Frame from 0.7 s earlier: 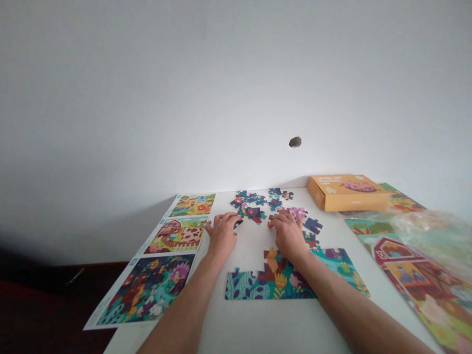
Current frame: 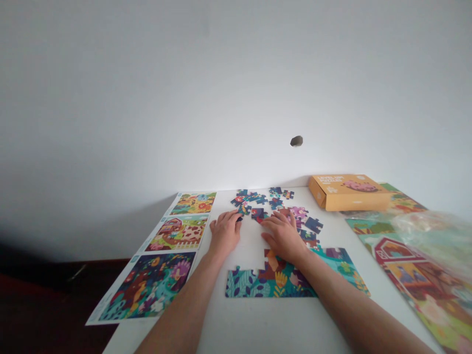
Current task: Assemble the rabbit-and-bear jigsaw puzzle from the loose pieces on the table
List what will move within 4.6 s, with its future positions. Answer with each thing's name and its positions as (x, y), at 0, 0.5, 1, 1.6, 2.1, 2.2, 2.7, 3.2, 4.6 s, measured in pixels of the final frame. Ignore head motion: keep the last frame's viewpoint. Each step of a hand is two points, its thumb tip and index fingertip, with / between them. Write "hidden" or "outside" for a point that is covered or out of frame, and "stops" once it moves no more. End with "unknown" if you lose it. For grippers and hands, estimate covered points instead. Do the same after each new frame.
red and teal puzzle piece: (257, 214) (257, 225) (249, 233) (245, 241) (244, 254) (243, 255) (243, 255) (245, 254) (236, 262)
left hand: (238, 223)/(243, 216) (251, 229)/(254, 223) (241, 222)/(243, 217) (244, 223)/(242, 225) (248, 229)/(245, 240) (248, 228)/(245, 240) (250, 234)/(245, 240) (251, 234)/(245, 238) (243, 227)/(241, 239)
right hand: (265, 234)/(260, 226) (265, 231)/(263, 226) (260, 239)/(254, 240) (254, 255)/(249, 257) (254, 252)/(255, 254) (252, 255)/(255, 254) (253, 256)/(256, 256) (252, 259)/(255, 253) (250, 275)/(240, 269)

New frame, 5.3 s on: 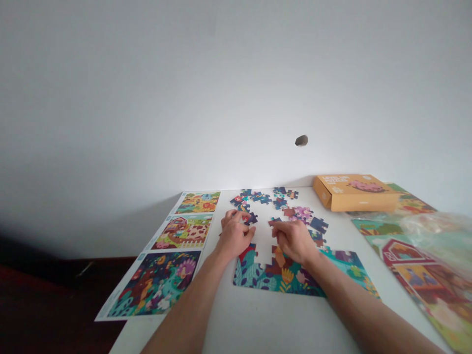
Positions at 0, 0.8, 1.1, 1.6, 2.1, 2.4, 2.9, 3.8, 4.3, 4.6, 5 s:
brown puzzle piece: hidden hidden hidden hidden hidden (234, 234) (234, 234) (239, 225) (238, 223) (239, 223) (242, 226)
left hand: (253, 227)/(249, 240) (250, 224)/(248, 234) (245, 227)/(243, 215) (245, 238)/(247, 215) (232, 224)/(228, 219) (232, 219)/(233, 211) (227, 225)/(232, 222) (233, 226)/(242, 221) (241, 224)/(241, 219) (241, 224)/(242, 218) (245, 225)/(249, 221)
right hand: (282, 235)/(272, 240) (290, 226)/(282, 225) (275, 228)/(280, 221) (274, 229)/(281, 221) (275, 229)/(281, 222) (275, 228)/(280, 222) (274, 228)/(280, 222) (275, 228)/(279, 226) (276, 232)/(275, 220) (275, 231)/(274, 223) (275, 225)/(275, 223)

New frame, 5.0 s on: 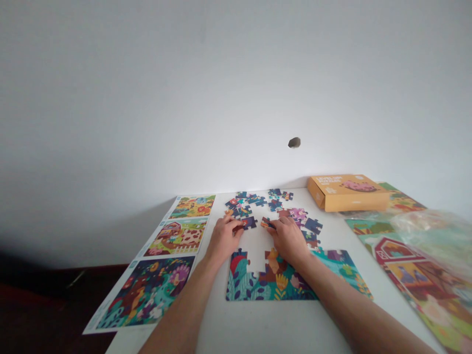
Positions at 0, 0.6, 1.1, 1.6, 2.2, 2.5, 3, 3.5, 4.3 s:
navy puzzle piece with orange flower: (267, 224) (264, 229) (254, 263) (256, 262) (255, 263) (256, 263) (255, 262) (261, 233) (256, 231)
pink flower puzzle piece: hidden hidden (292, 222) (292, 222) (292, 222) (292, 222) (292, 222) (288, 218) (281, 213)
left hand: (240, 228)/(244, 224) (238, 228)/(240, 223) (242, 234)/(254, 232) (242, 248)/(250, 250) (242, 248)/(250, 251) (242, 248)/(250, 251) (243, 249)/(256, 243) (251, 239)/(257, 236) (252, 237)/(249, 230)
right hand: (270, 227)/(270, 225) (267, 234)/(267, 230) (258, 277)/(250, 258) (262, 275)/(254, 260) (260, 275)/(252, 260) (260, 276)/(252, 260) (260, 272)/(253, 257) (276, 224)/(277, 215) (275, 233)/(275, 221)

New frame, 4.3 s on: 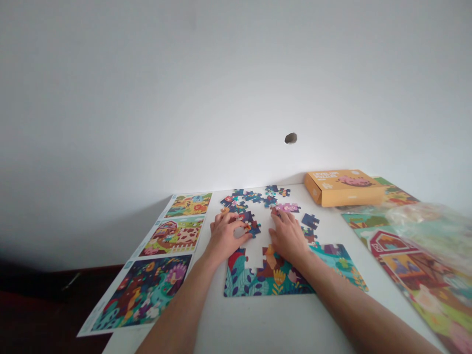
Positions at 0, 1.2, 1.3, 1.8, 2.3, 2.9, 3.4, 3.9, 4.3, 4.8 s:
pink flower puzzle piece: (278, 209) (269, 207) (265, 208) hidden hidden hidden hidden hidden hidden hidden
left hand: (249, 234)/(247, 227) (248, 234)/(249, 226) (247, 234)/(249, 225) (247, 233)/(251, 225) (247, 234)/(250, 225) (248, 233)/(250, 224) (231, 215)/(228, 213) (234, 218)/(233, 214) (235, 219)/(233, 214) (216, 219)/(220, 207)
right hand: (273, 229)/(272, 217) (267, 231)/(270, 214) (266, 232)/(266, 217) (256, 210)/(254, 206) (258, 205)/(258, 194) (254, 200)/(253, 203) (257, 198)/(264, 192) (263, 199)/(267, 198) (266, 201)/(271, 195) (256, 204)/(257, 197)

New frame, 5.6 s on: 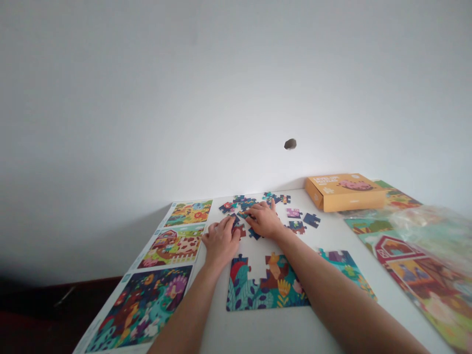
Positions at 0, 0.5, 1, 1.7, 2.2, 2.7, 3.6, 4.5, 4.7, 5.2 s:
assembled puzzle section: (297, 281) (297, 281) (297, 281) (297, 281) (297, 281) (297, 281) (297, 281) (297, 299) (295, 290) (295, 290)
left hand: (235, 231)/(235, 217) (240, 236)/(241, 219) (240, 236)/(244, 219) (240, 237)/(244, 221) (250, 241)/(256, 229) (257, 246)/(260, 241) (257, 243)/(260, 235) (258, 248)/(262, 236) (256, 242)/(259, 232) (255, 242)/(257, 233)
right hand: (247, 218)/(244, 213) (246, 216)/(246, 206) (248, 217)/(245, 212) (245, 215)/(246, 212) (261, 207)/(258, 203) (266, 206)/(260, 200) (266, 215)/(265, 218) (279, 261)/(276, 254) (279, 238)/(278, 216) (278, 238)/(281, 227)

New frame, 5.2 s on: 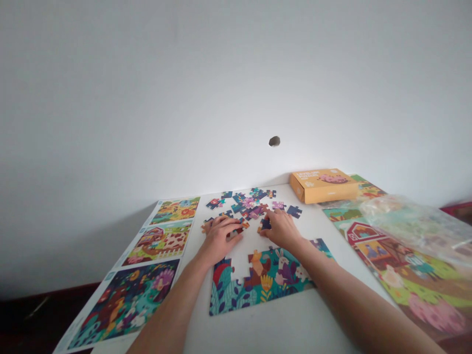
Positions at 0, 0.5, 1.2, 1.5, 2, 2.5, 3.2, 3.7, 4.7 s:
brown puzzle piece: hidden hidden hidden hidden hidden hidden (252, 225) (248, 223) (241, 221)
dark blue patterned puzzle piece: (265, 223) (246, 225) (242, 220) (235, 223) (234, 221) hidden hidden hidden hidden
left hand: (241, 234)/(243, 226) (243, 232)/(244, 215) (240, 227)/(236, 211) (237, 230)/(232, 212) (233, 228)/(236, 218) (245, 238)/(247, 224) (248, 242)/(249, 223) (244, 232)/(246, 227) (234, 228)/(233, 220)
right hand: (262, 230)/(266, 220) (254, 224)/(250, 224) (263, 216)/(260, 222) (263, 224)/(260, 215) (263, 228)/(259, 216) (260, 233)/(261, 216) (259, 218)/(254, 223) (258, 225)/(253, 222) (274, 228)/(272, 216)

